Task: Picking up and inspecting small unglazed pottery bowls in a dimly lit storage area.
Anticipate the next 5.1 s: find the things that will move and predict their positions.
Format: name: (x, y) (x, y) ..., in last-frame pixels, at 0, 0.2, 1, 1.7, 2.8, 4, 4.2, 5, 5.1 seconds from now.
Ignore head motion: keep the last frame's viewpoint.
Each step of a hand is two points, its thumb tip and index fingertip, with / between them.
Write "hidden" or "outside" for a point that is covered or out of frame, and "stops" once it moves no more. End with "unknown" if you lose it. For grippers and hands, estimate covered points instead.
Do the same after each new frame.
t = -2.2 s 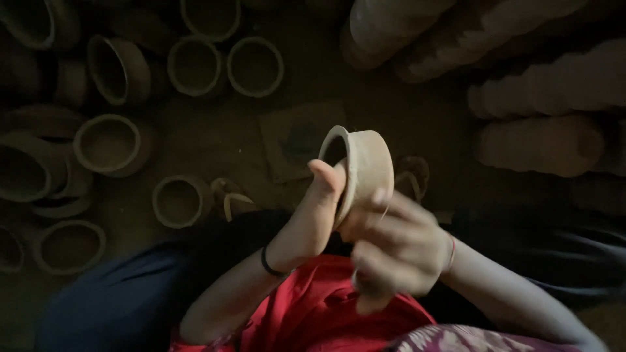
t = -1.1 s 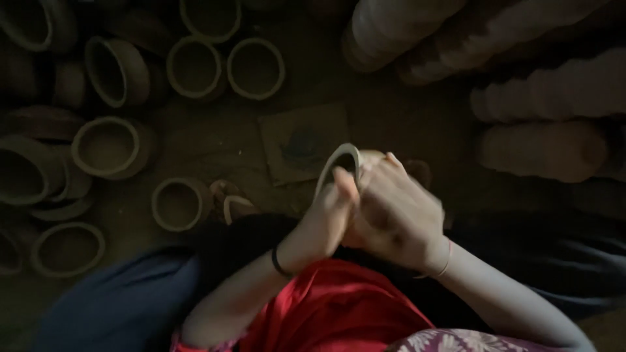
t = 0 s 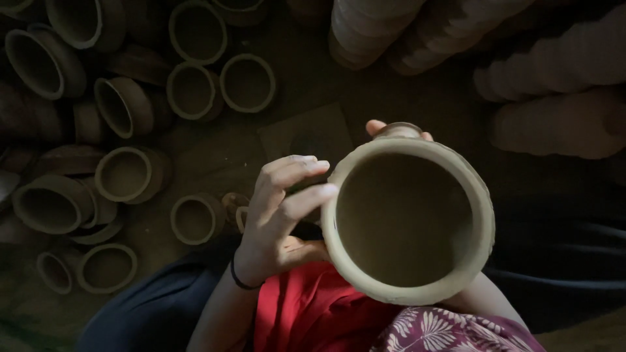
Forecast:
small unglazed clay bowl: (408, 221) (411, 224) (378, 203) (380, 203) (324, 162) (317, 163) (320, 163) stops
metal ring scraper: (399, 131) (397, 132) (354, 122) (352, 114) (365, 121) hidden hidden hidden hidden
left hand: (350, 257)/(329, 187) (355, 263)/(346, 220) (341, 260)/(331, 237) (349, 251)/(338, 241) (359, 175)/(347, 171) (349, 161)/(327, 143) (350, 166)/(347, 162) (349, 173)/(346, 164) (350, 177)/(347, 167)
right hand: (379, 228)/(373, 198) (352, 237)/(348, 187) (374, 188)/(351, 139) (398, 138)/(386, 116) (372, 110)/(356, 110) (348, 136)/(333, 134) (345, 130)/(330, 130) (288, 128)/(288, 136) (275, 137)/(277, 143)

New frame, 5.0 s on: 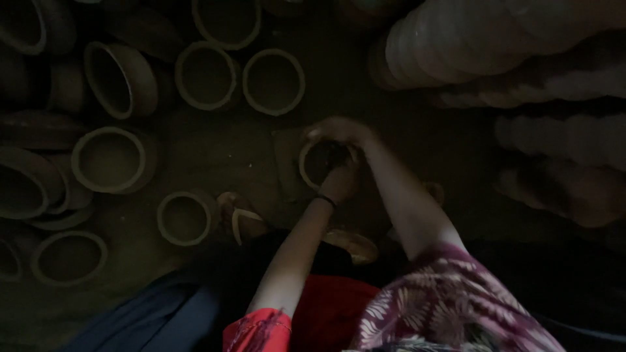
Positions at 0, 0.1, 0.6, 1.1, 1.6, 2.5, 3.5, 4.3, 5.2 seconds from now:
small unglazed clay bowl: (328, 163) (328, 168) (331, 157) (321, 155) (321, 164) (320, 162) (313, 158) (356, 125) (468, 210)
left hand: (349, 180)/(347, 170) (349, 184)/(348, 173) (345, 181)/(349, 173) (334, 180)/(328, 154) (347, 177)/(343, 166) (338, 189)/(344, 179) (292, 145)/(291, 134) (352, 143)/(334, 134) (391, 251)/(398, 181)
right hand: (306, 124)/(300, 131) (291, 131)/(287, 135) (335, 138)/(329, 124) (366, 126)/(354, 119) (342, 130)/(329, 131) (300, 159)/(287, 145) (313, 139)/(311, 116) (385, 176)/(399, 156) (508, 295)/(553, 175)

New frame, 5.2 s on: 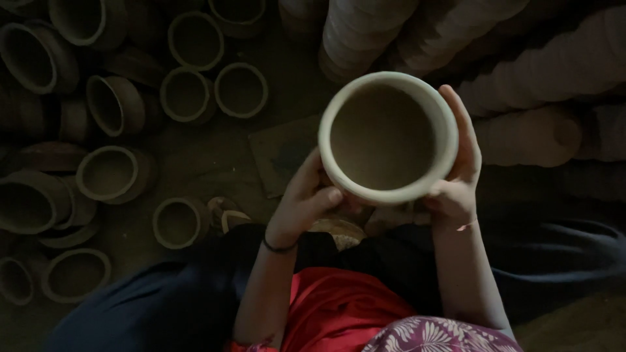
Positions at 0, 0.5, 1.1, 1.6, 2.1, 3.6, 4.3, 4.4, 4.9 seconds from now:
small unglazed clay bowl: (388, 139) (413, 187) (429, 216) (425, 212) (435, 204) (317, 198) (289, 195) (286, 193) (304, 203)
left hand: (336, 189)/(341, 141) (350, 241)/(360, 215) (344, 216)/(352, 185) (344, 218)/(353, 184) (343, 244)/(349, 193) (203, 192)/(271, 156) (205, 186)/(264, 165) (209, 184)/(264, 166) (230, 244)/(240, 165)
right hand: (424, 190)/(444, 93) (519, 191)/(494, 127) (613, 242)/(612, 251) (580, 266)/(589, 243) (468, 215)/(465, 144) (357, 112)/(304, 139) (348, 143)/(307, 148) (343, 141)/(307, 146) (314, 99)/(276, 126)

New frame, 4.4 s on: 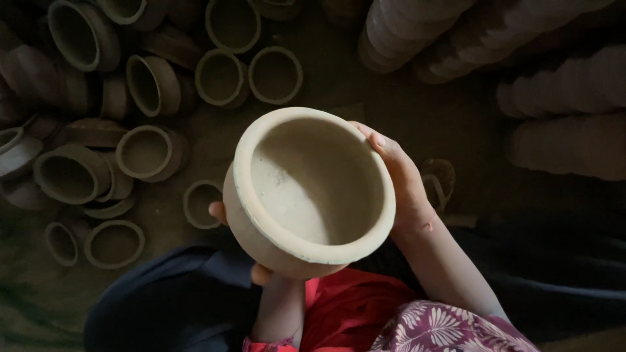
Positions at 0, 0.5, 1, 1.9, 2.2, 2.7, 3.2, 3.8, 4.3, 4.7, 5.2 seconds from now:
small unglazed clay bowl: (309, 192) (327, 202) (339, 207) (340, 206) (368, 194) (586, 137) (561, 127) (567, 123) hidden hidden hidden
metal ring scraper: hidden hidden hidden hidden hidden (353, 163) (338, 149) (341, 146) hidden hidden hidden
left hand: (229, 177)/(286, 165) (249, 242)/(261, 157) (266, 222)/(264, 158) (270, 227)/(245, 174) (321, 230)/(298, 173) (370, 150)/(343, 111) (353, 134)/(328, 97) (338, 127)/(322, 98) (330, 115)/(332, 117) (327, 126)/(338, 135) outside
right hand: (376, 135)/(334, 137) (345, 85)/(301, 115) (419, 126)/(342, 115) (407, 196)/(406, 170) (420, 220)/(422, 204) (567, 167)/(574, 146) (555, 154)/(558, 138) (598, 159)/(573, 142) (341, 156)/(341, 141) (337, 161)/(333, 134) (322, 186)/(329, 156)

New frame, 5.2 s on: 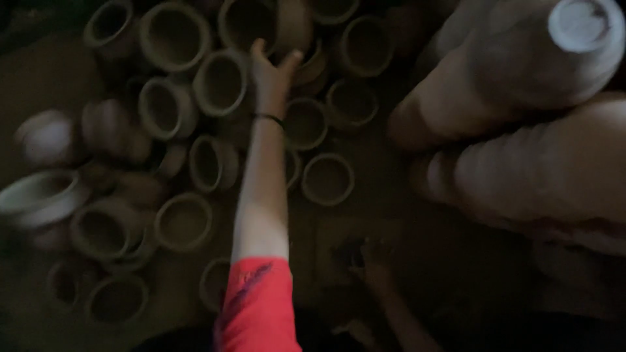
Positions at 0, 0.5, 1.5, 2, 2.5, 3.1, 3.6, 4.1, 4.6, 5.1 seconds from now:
clay bowl with seamed base: (291, 27) (296, 49) outside outside outside outside outside outside outside outside
left hand: (296, 54)/(260, 37) (262, 39)/(278, 51) outside outside outside outside outside outside unknown
right hand: (351, 269)/(366, 240) (346, 264)/(357, 243) outside outside outside outside outside outside outside outside

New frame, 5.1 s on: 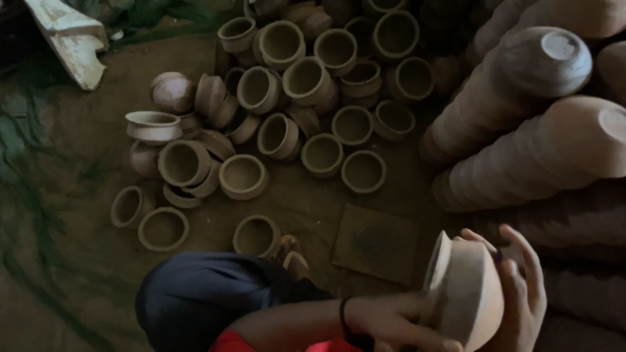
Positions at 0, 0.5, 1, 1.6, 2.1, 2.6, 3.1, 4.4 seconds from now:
clay bowl with seamed base: (464, 291) (445, 292) (458, 299) (440, 278) (446, 298) (462, 289) (415, 268) (426, 275)
metal ring scraper: (511, 259) hidden hidden hidden hidden hidden (524, 281) (472, 315)
left hand: (448, 343)/(463, 337) (432, 351)/(451, 342) outside/(456, 347) (419, 288)/(453, 292) outside/(454, 350) (441, 346)/(462, 332) (344, 240)/(402, 238) (420, 223)/(427, 254)
right hand: (469, 287)/(499, 247) (484, 315)/(479, 274) (505, 276)/(472, 242) (498, 321)/(503, 274) (500, 320)/(497, 278) (516, 273)/(504, 235) (544, 304)/(514, 246) (441, 337)/(443, 309)

